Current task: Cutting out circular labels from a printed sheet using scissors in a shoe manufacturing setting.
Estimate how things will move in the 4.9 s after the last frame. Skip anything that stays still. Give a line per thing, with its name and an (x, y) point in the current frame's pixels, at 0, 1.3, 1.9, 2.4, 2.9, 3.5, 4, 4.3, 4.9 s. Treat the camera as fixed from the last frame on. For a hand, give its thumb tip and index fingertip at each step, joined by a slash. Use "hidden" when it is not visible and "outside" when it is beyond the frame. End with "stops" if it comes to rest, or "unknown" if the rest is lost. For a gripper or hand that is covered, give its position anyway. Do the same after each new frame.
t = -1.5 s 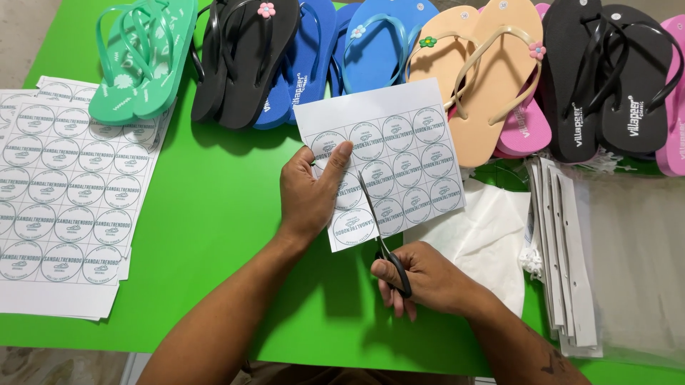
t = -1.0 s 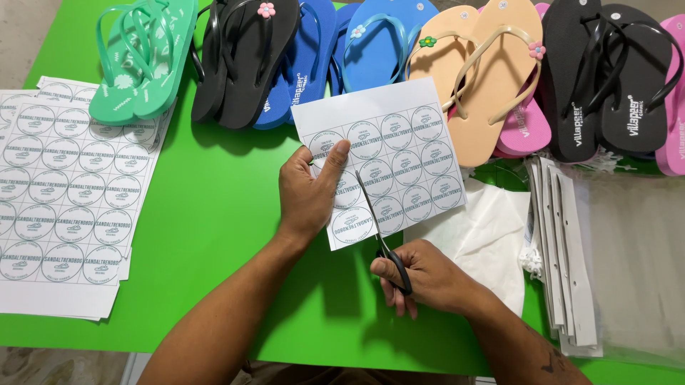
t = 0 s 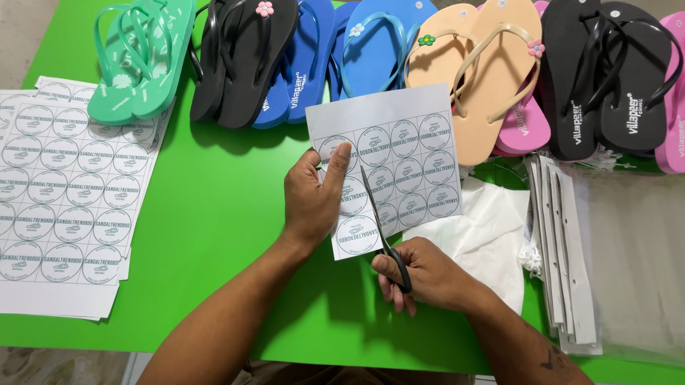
left hand: (345, 149)/(329, 182) (352, 154)/(339, 186) (354, 153)/(352, 184) (357, 149)/(355, 181) (357, 157)/(353, 188) (353, 146)/(346, 174) (364, 150)/(362, 175) (363, 149)/(361, 175) (361, 149)/(357, 178)

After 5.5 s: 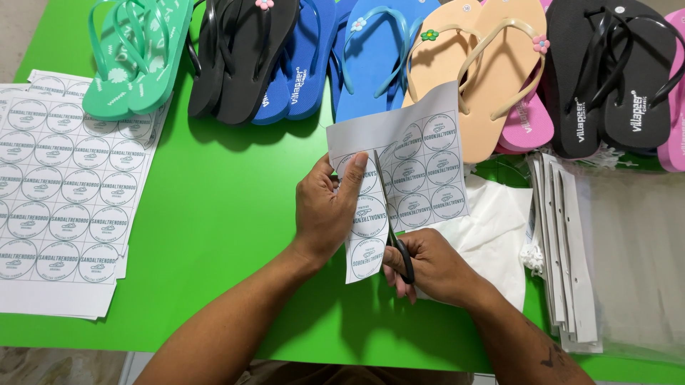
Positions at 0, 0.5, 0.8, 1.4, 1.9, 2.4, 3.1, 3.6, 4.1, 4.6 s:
black-handled scissors: (391, 231) (391, 230) (390, 231) (390, 230) (390, 230) (392, 228) (394, 226) (400, 221) (497, 192) (572, 190)
narrow printed label strip: hidden hidden hidden hidden hidden hidden hidden (371, 230) (421, 191) (509, 152)
left hand: (367, 156)/(364, 180) (365, 155)/(363, 181) (364, 150)/(360, 174) (369, 157)/(362, 186) (367, 157)/(361, 185) (372, 163)/(364, 187) (374, 167)/(366, 191) (382, 175)/(373, 198) (345, 147)/(354, 157) (363, 156)/(351, 162)
right hand: (376, 248)/(388, 282) (376, 248)/(388, 283) (375, 248)/(389, 283) (375, 247)/(389, 281) (375, 246)/(391, 281) (376, 248)/(391, 279) (378, 244)/(392, 277) (385, 243)/(395, 272) (423, 197)/(438, 200) (509, 161)/(515, 184)

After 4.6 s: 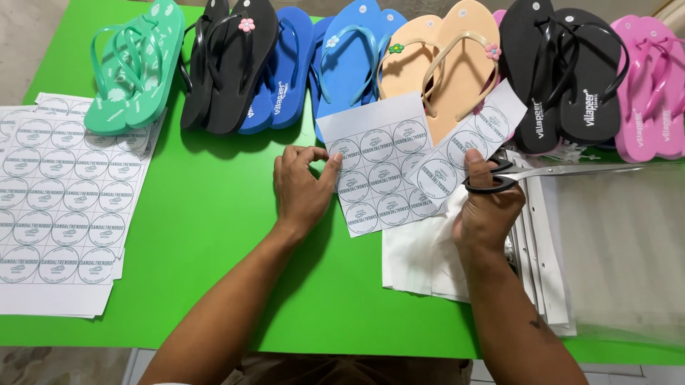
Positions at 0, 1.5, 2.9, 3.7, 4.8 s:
black-handled scissors: (524, 175) (442, 177) (468, 170) (486, 178) (373, 206)
printed sheet of circular labels: (382, 166) (218, 205) stops
narrow printed label strip: (467, 144) (377, 181) (383, 195) (387, 163) (312, 130)
left hand: (336, 156)/(326, 162) (371, 189)/(365, 186) (372, 201)/(366, 204) (379, 185)/(369, 184) (316, 151)/(319, 150)
right hand: (468, 153)/(475, 173) (379, 197)/(392, 199) (405, 178)/(414, 182) (423, 168)/(426, 183) (371, 237)/(360, 259)

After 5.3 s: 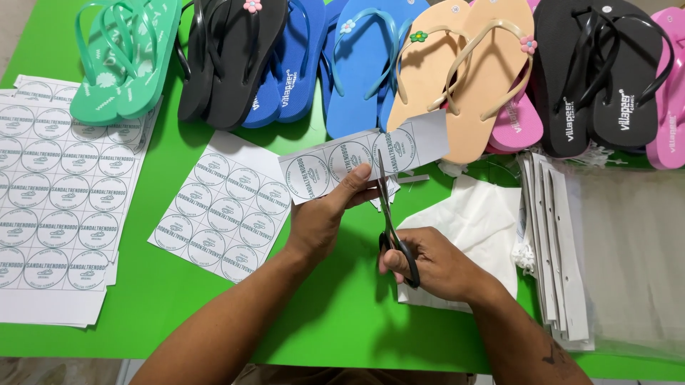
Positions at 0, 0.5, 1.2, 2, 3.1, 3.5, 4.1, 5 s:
black-handled scissors: (389, 222) (388, 221) (388, 220) (387, 218) (405, 200) (499, 176) (506, 180) (503, 192)
narrow printed label strip: (362, 157) (367, 160) (365, 160) (359, 158) (345, 177) (370, 197) (357, 182) (380, 177)
left hand: (368, 176)/(368, 164) (375, 170)/(370, 153) (373, 170)/(367, 153) (370, 171)/(369, 157) (385, 181)/(382, 176) (393, 194)/(378, 192) (392, 190)/(382, 193) (375, 169)/(366, 180)
right hand: (379, 250)/(387, 273) (379, 250)/(387, 271) (378, 247)/(387, 271) (377, 244)/(390, 270) (393, 207)/(387, 251) (472, 190)/(432, 194) (470, 193)/(432, 191) (422, 198)/(446, 183)

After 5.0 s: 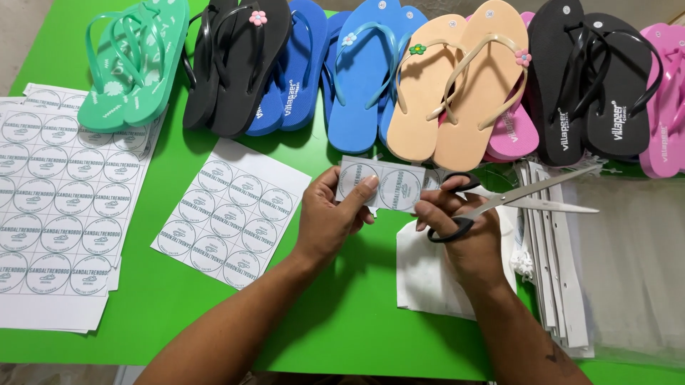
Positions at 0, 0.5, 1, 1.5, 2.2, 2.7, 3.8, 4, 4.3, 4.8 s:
black-handled scissors: (501, 199) (517, 193) (389, 227) (386, 232) (386, 228) (387, 227) (386, 225) (386, 225) (385, 224) (381, 230)
narrow printed label strip: (380, 184) (390, 172) (347, 140) (365, 155) (374, 163) (374, 163) (370, 163) (369, 163) (369, 163) (359, 170)
left hand: (376, 177)/(366, 187) (373, 177)/(365, 186) (333, 157)/(333, 159) (351, 171)/(350, 175) (360, 178)/(353, 188) (360, 179)/(354, 187) (358, 171)/(353, 186) (359, 171)/(353, 186) (358, 170)/(352, 185) (348, 159)/(346, 172)
right hand: (422, 205)/(445, 191) (448, 185)/(457, 180) (384, 257)/(381, 284) (379, 263)/(380, 286) (378, 256)/(384, 280) (378, 254)/(386, 281) (374, 250)/(387, 283) (373, 251)/(387, 284) (372, 249)/(386, 284) (367, 261)/(385, 289)

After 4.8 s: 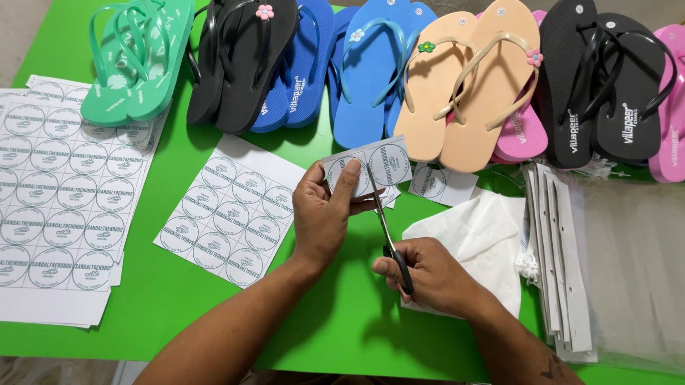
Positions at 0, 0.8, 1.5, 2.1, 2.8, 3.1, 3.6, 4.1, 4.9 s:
black-handled scissors: (385, 230) (389, 228) (387, 226) (388, 228) (388, 227) (390, 227) (388, 226) (379, 240) (463, 179)
narrow printed label strip: (366, 169) (373, 173) (373, 174) (373, 177) (373, 179) (376, 183) (368, 185) (325, 174) (371, 203)
single square printed label: hidden hidden hidden hidden hidden hidden hidden (369, 161) (419, 206)
left hand: (355, 157)/(352, 171) (365, 166)/(362, 174) (363, 164)/(362, 173) (363, 165)/(360, 176) (365, 165)/(362, 173) (369, 170)/(365, 178) (375, 173)/(363, 174) (349, 159)/(331, 158) (395, 202)/(389, 196)
right hand: (371, 261)/(389, 289) (375, 258)/(390, 285) (374, 255)/(391, 282) (373, 259)/(391, 285) (374, 258)/(391, 283) (376, 256)/(392, 282) (374, 255)/(392, 282) (367, 276)/(393, 297) (436, 195)/(468, 188)

